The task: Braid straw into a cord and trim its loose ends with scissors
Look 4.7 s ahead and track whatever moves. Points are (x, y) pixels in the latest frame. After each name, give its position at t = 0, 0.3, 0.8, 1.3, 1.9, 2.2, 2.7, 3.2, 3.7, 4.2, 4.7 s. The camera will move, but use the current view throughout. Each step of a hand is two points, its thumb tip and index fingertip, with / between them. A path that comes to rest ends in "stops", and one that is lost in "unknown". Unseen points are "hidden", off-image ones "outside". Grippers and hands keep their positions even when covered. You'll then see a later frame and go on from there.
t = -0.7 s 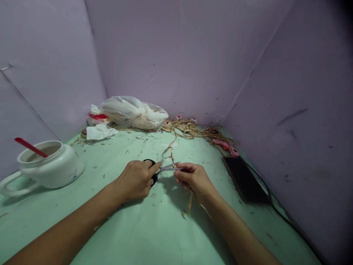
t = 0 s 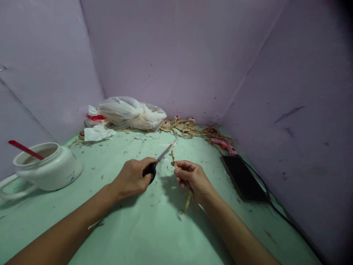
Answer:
black-handled scissors: (156, 163) (156, 161) (160, 169) (158, 171) (157, 163) (158, 164) (160, 168) (159, 169) (158, 163) (160, 168) (157, 169)
braided straw cord: (174, 160) (175, 159) (172, 161) (170, 162) (176, 161) (178, 160) (172, 164) (170, 164) (173, 164) (169, 164) (168, 166)
left hand: (148, 174)/(157, 167) (155, 174)/(155, 164) (151, 181)/(159, 168) (145, 179)/(158, 168) (150, 175)/(156, 166) (150, 175)/(157, 163) (151, 179)/(160, 162) (146, 178)/(160, 165) (148, 174)/(157, 161) (146, 177)/(159, 161) (142, 176)/(157, 166)
right hand: (173, 171)/(174, 165) (174, 164)/(170, 161) (171, 169)/(170, 165) (170, 171)/(170, 167) (177, 168)/(173, 159) (176, 163)/(175, 163) (171, 168)/(168, 163) (169, 169)/(168, 173) (173, 166)/(173, 164) (167, 173)/(167, 168) (168, 176)/(167, 173)

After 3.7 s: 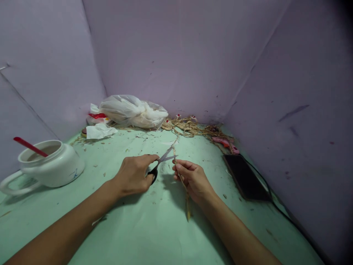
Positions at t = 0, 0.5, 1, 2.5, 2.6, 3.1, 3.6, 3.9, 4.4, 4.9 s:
black-handled scissors: (159, 161) (161, 166) (159, 168) (156, 155) (160, 161) (162, 167) (162, 171) (162, 172) (156, 160) (159, 162)
braided straw cord: (175, 162) (171, 162) (170, 164) (171, 164) (174, 162) (173, 163) (171, 164) (173, 164) (172, 170) (175, 163)
left hand: (150, 172)/(159, 159) (148, 175)/(161, 159) (144, 174)/(158, 164) (159, 169)/(158, 159) (153, 173)/(159, 161) (151, 177)/(161, 162) (147, 179)/(162, 168) (148, 179)/(162, 174) (164, 169)/(160, 164) (159, 175)/(160, 166)
right hand: (175, 165)/(175, 163) (169, 171)/(169, 166) (170, 174)/(169, 171) (170, 169)/(169, 167) (173, 167)/(173, 165) (175, 171)/(175, 166) (176, 174)/(175, 171) (176, 172)/(177, 170) (174, 183)/(170, 168) (172, 168)/(172, 166)

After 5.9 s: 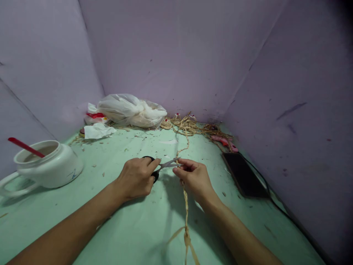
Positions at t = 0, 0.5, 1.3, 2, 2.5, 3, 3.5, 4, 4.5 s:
black-handled scissors: (162, 166) (159, 165) (154, 155) (163, 167) (163, 168) (162, 168) (157, 158) (161, 167) (161, 168)
braided straw cord: (178, 165) (177, 165) (178, 164) (173, 164) (173, 164) (174, 164) (169, 164) (172, 161) (170, 157)
left hand: (150, 174)/(159, 162) (148, 173)/(159, 159) (156, 167)/(156, 158) (155, 178)/(161, 164) (154, 180)/(163, 165) (151, 176)/(160, 174) (162, 170)/(160, 161) (153, 177)/(161, 160) (149, 178)/(160, 164)
right hand: (172, 168)/(174, 161) (176, 169)/(173, 163) (173, 166)/(172, 160) (170, 170)/(168, 170) (170, 170)/(168, 170) (170, 168)/(169, 163) (166, 172)/(167, 162) (172, 168)/(169, 164) (171, 169)/(169, 170)

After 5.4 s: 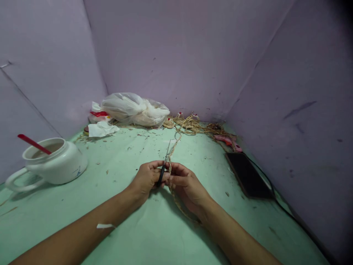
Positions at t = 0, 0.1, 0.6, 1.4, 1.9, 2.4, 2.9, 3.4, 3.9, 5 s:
black-handled scissors: (164, 166) (164, 165) (167, 169) (164, 166) (163, 168) (157, 155) (163, 166) (162, 164) (164, 163) (172, 170)
braided straw cord: (170, 166) (170, 169) (173, 171) (176, 164) (175, 163) (177, 164) (175, 162) (174, 162) (170, 165) (178, 166)
left hand: (174, 175)/(170, 167) (173, 175)/(170, 166) (173, 178)/(171, 171) (153, 175)/(164, 161) (148, 175)/(163, 165) (151, 165)/(157, 160) (152, 175)/(162, 163) (149, 173)/(162, 166) (174, 173)/(169, 162) (176, 181)/(174, 173)
right hand: (168, 179)/(167, 166) (170, 176)/(169, 165) (173, 167)/(174, 159) (176, 172)/(174, 165) (175, 173)/(173, 162) (176, 171)/(175, 161) (175, 171)/(174, 162) (174, 173)/(174, 164) (169, 176)/(169, 158) (183, 158)/(181, 159)

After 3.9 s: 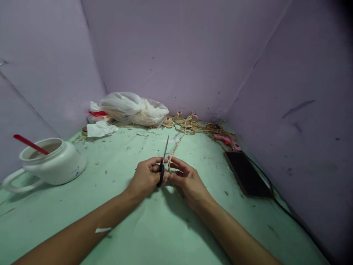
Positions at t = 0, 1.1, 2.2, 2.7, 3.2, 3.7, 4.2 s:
black-handled scissors: (163, 163) (171, 170) (166, 163) (165, 164) (162, 161) stops
braided straw cord: (169, 165) (177, 165) (179, 156) (178, 158) (176, 160) (179, 161) (180, 161)
left hand: (173, 173)/(168, 162) (176, 181)/(174, 172) (157, 173)/(166, 159) (155, 175)/(167, 164) unknown
right hand: (168, 175)/(168, 158) (182, 158)/(180, 159) (178, 163)/(174, 159) (177, 164)/(174, 160) (172, 173)/(174, 157) (180, 159)/(175, 157) (179, 159)/(176, 160)

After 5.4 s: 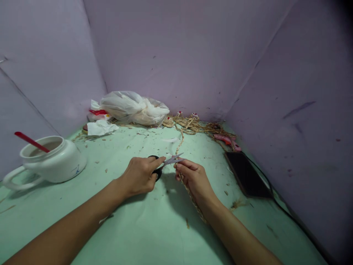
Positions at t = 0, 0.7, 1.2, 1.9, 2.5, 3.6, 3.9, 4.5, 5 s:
black-handled scissors: (164, 163) (164, 164) (163, 165) (164, 163) (170, 172) (163, 162) (164, 163) stops
braided straw cord: (177, 158) (175, 160) (176, 158) (172, 164) (176, 164) (179, 157) (177, 158) stops
left hand: (153, 173)/(166, 159) (153, 175)/(166, 164) (152, 175)/(164, 169) (174, 173)/(167, 162) (176, 186)/(174, 174) (153, 169)/(164, 158) (151, 170)/(164, 159) (148, 171)/(164, 163) (151, 171)/(164, 167)

